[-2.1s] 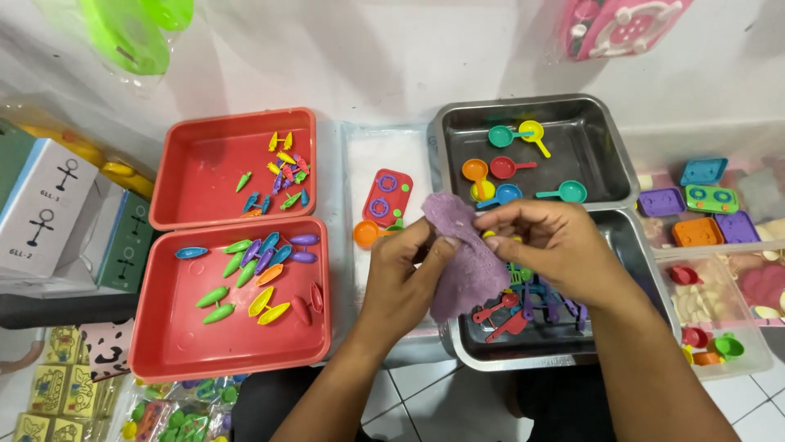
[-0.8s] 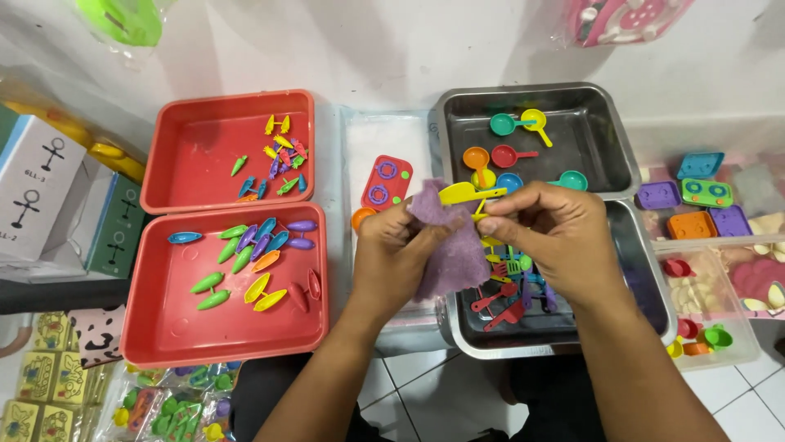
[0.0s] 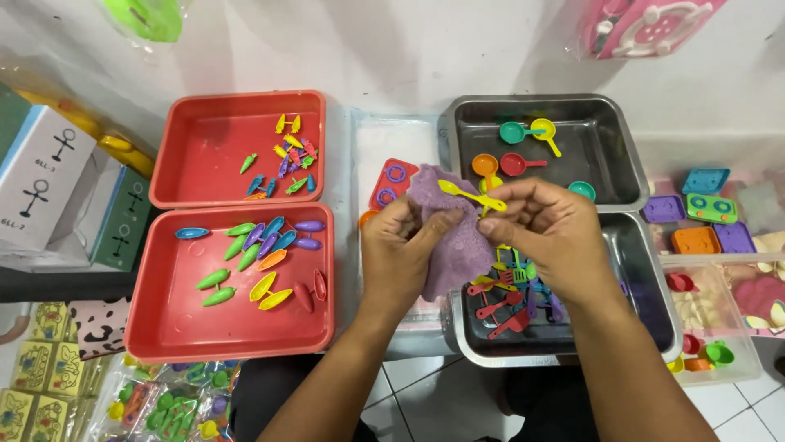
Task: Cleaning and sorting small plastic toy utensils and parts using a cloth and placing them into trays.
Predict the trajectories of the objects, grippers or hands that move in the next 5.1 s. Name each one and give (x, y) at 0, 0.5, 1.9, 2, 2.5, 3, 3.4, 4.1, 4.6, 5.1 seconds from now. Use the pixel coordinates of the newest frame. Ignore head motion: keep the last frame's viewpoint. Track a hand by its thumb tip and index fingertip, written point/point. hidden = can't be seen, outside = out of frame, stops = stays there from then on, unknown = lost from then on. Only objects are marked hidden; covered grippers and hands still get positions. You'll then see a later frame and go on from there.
purple cleaning cloth: (451, 236) (463, 235) (462, 233) (476, 237) (475, 241) (460, 241) (291, 184) (421, 206) (444, 242) (506, 209)
yellow toy utensil set: (478, 200) (474, 176) (518, 217) (515, 216) (497, 200) (493, 200) (472, 203) (421, 219) (383, 230) (383, 230)
left hand: (462, 211)/(453, 214) (457, 211)/(458, 218) (431, 201)/(469, 212) (441, 206)/(480, 214) (490, 228)/(478, 222) (471, 232)/(460, 215) (236, 185)/(285, 156) (409, 226)/(403, 201) (417, 238)/(427, 222) (391, 218)/(388, 180)
right hand: (483, 226)/(495, 198) (488, 215)/(507, 192) (545, 177)/(548, 177) (532, 182)/(538, 180) (514, 211)/(511, 202) (502, 219)/(500, 209) (500, 197)/(496, 181) (448, 219)/(438, 214) (460, 244)/(474, 221) (536, 183)/(524, 177)

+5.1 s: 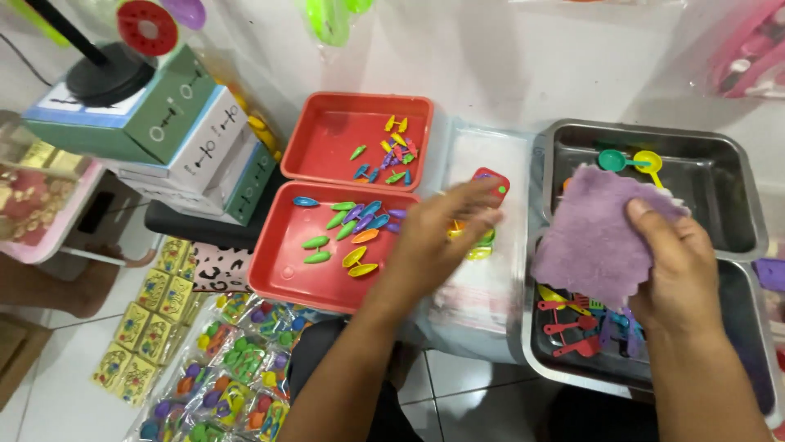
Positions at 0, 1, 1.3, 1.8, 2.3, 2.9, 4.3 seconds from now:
purple cleaning cloth: (601, 236) (602, 230) (613, 228) (612, 231) (613, 234) (609, 220) (575, 249)
small purple toy vegetable pair: hidden hidden hidden hidden hidden (477, 165) (552, 231)
left hand: (490, 220)/(492, 187) (400, 166)/(403, 143) (396, 157)/(392, 143) (398, 160)/(396, 148) (404, 135)/(392, 128) (463, 162)/(469, 157) (552, 250)/(553, 234)
right hand: (639, 214)/(626, 207) (642, 214)/(630, 209) (656, 215)/(641, 209) (654, 218)/(639, 209) (657, 220)/(641, 210) (651, 216)/(641, 198) (590, 260)/(579, 224)

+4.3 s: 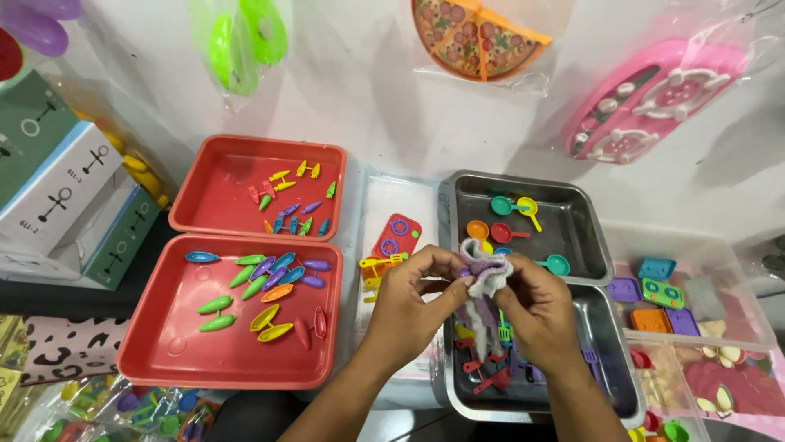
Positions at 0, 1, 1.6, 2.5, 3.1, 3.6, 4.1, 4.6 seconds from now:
purple cleaning cloth: (485, 285) (494, 308) (484, 294) (475, 264) (483, 268) (503, 271) (498, 282) (494, 287)
small purple toy vegetable pair: (467, 271) (470, 273) (469, 270) (469, 265) (470, 253) (505, 264) stops
left hand: (469, 288)/(469, 274) (467, 294)/(471, 277) (466, 292)/(471, 276) (477, 284)/(468, 273) (466, 270)/(465, 262) (483, 281)/(487, 269) (482, 282)/(488, 273) (476, 285)/(480, 277)
right hand: (497, 294)/(486, 263) (485, 281)/(486, 286) (486, 277)/(482, 271) (456, 309)/(471, 256) (515, 283)/(500, 282) (501, 277)/(507, 264) (489, 283)/(497, 268) (491, 294)/(499, 267)

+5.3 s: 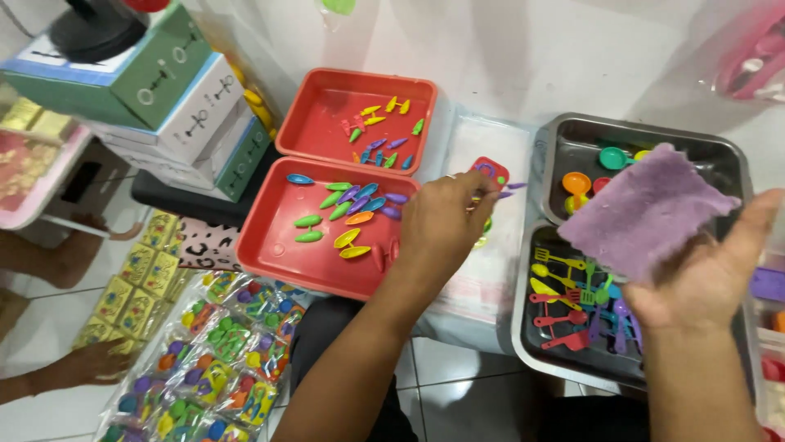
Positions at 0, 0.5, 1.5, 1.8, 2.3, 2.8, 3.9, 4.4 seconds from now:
purple cleaning cloth: (645, 212) (637, 221) (629, 224) (640, 222) (655, 208) (577, 244) (577, 249) (583, 245)
small purple toy vegetable pair: (510, 190) (467, 210) stops
green toy vegetable pair: (336, 205) (338, 201) (341, 193) (361, 166) (621, 217) hidden hidden (566, 222)
left hand: (491, 199)/(484, 197) (385, 177)/(385, 160) (337, 203)/(332, 185) (370, 182)/(367, 170) (607, 209)/(605, 208) (577, 245)/(572, 239) (566, 227)/(572, 203) (566, 241)/(570, 212)
right hand: (768, 208)/(666, 177) (660, 210)/(657, 197) (652, 212)/(652, 197) (662, 211)/(660, 197) (758, 234)/(643, 198) (581, 259)/(590, 235) (574, 245)/(579, 252) (593, 240)/(589, 246)

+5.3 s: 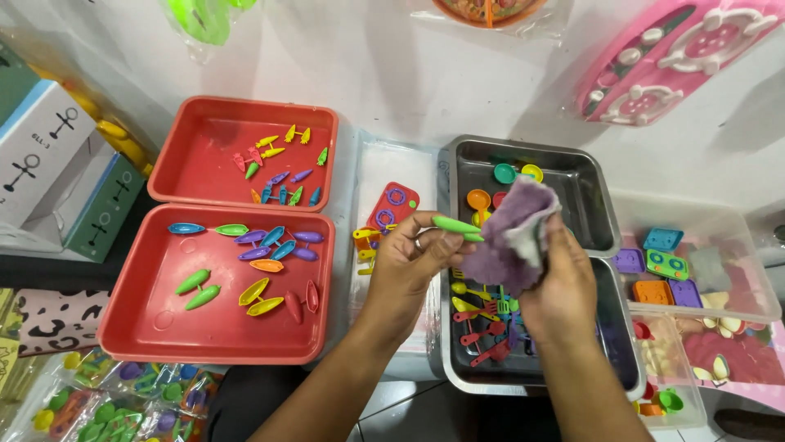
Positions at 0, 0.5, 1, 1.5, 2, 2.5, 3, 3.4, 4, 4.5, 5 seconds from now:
purple cleaning cloth: (513, 236) (521, 226) (514, 251) (515, 270) (508, 252) (506, 245) (487, 241) (492, 246) (547, 236) (543, 207) (441, 150)
green toy vegetable pair: (459, 228) (469, 231) (498, 250) (507, 254) (489, 240) (496, 225) (478, 221) (463, 210) (424, 224) (415, 231) (415, 231)
left hand: (457, 236)/(453, 223) (469, 237)/(462, 227) (496, 259)/(474, 234) (505, 265)/(481, 230) (502, 269)/(476, 230) (499, 255)/(467, 213) (485, 248)/(457, 193) (468, 234)/(439, 188) (414, 239)/(416, 209) (426, 245)/(408, 210) (418, 345)/(419, 311)
right hand: (556, 222)/(527, 217) (562, 241)/(535, 230) (509, 257)/(513, 252) (519, 261)/(518, 272) (514, 238)/(504, 246) (535, 231)/(519, 253) (509, 240)/(486, 258) (522, 238)/(503, 245) (572, 231)/(572, 227) (560, 207)/(560, 197) (448, 202)/(454, 172)

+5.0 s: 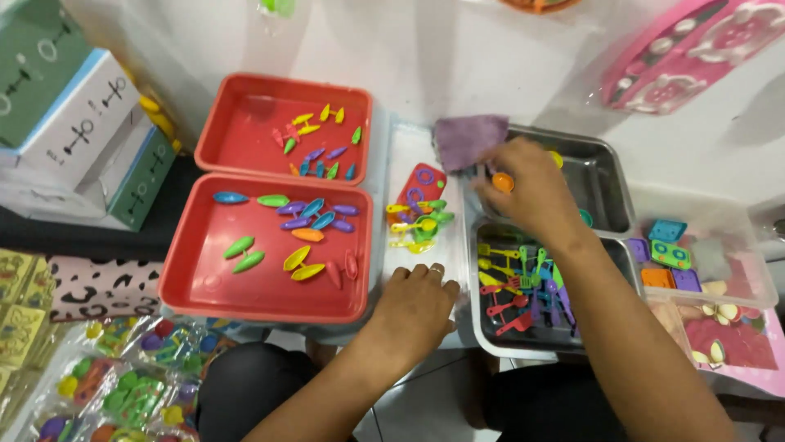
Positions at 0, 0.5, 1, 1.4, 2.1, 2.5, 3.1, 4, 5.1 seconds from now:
yellow toy utensil set: (411, 227) (411, 227) (411, 227) (411, 227) (423, 205) (440, 197) stops
clear plastic bag: (423, 252) (423, 252) (423, 252) (422, 270) (338, 205) (319, 270) (455, 214) (460, 214) (370, 166)
red toy stove: (422, 187) (422, 187) (422, 187) (422, 187) (422, 187) (422, 187) (422, 187) (422, 187) (425, 167)
left hand: (446, 323)/(447, 291) (449, 324)/(456, 292) (399, 248)/(415, 224) (404, 227)/(411, 226) (314, 189)/(315, 176) (324, 213)/(319, 214) (450, 210)/(453, 200) (436, 211)/(440, 206) (388, 176)/(397, 170)
right hand: (477, 189)/(484, 161) (427, 239)/(429, 225) (430, 266)/(433, 258) (435, 230)/(431, 223) (429, 221)/(427, 208) (420, 286)/(389, 223) (467, 251)/(509, 196) (518, 219)/(539, 183) (414, 199)/(436, 115)

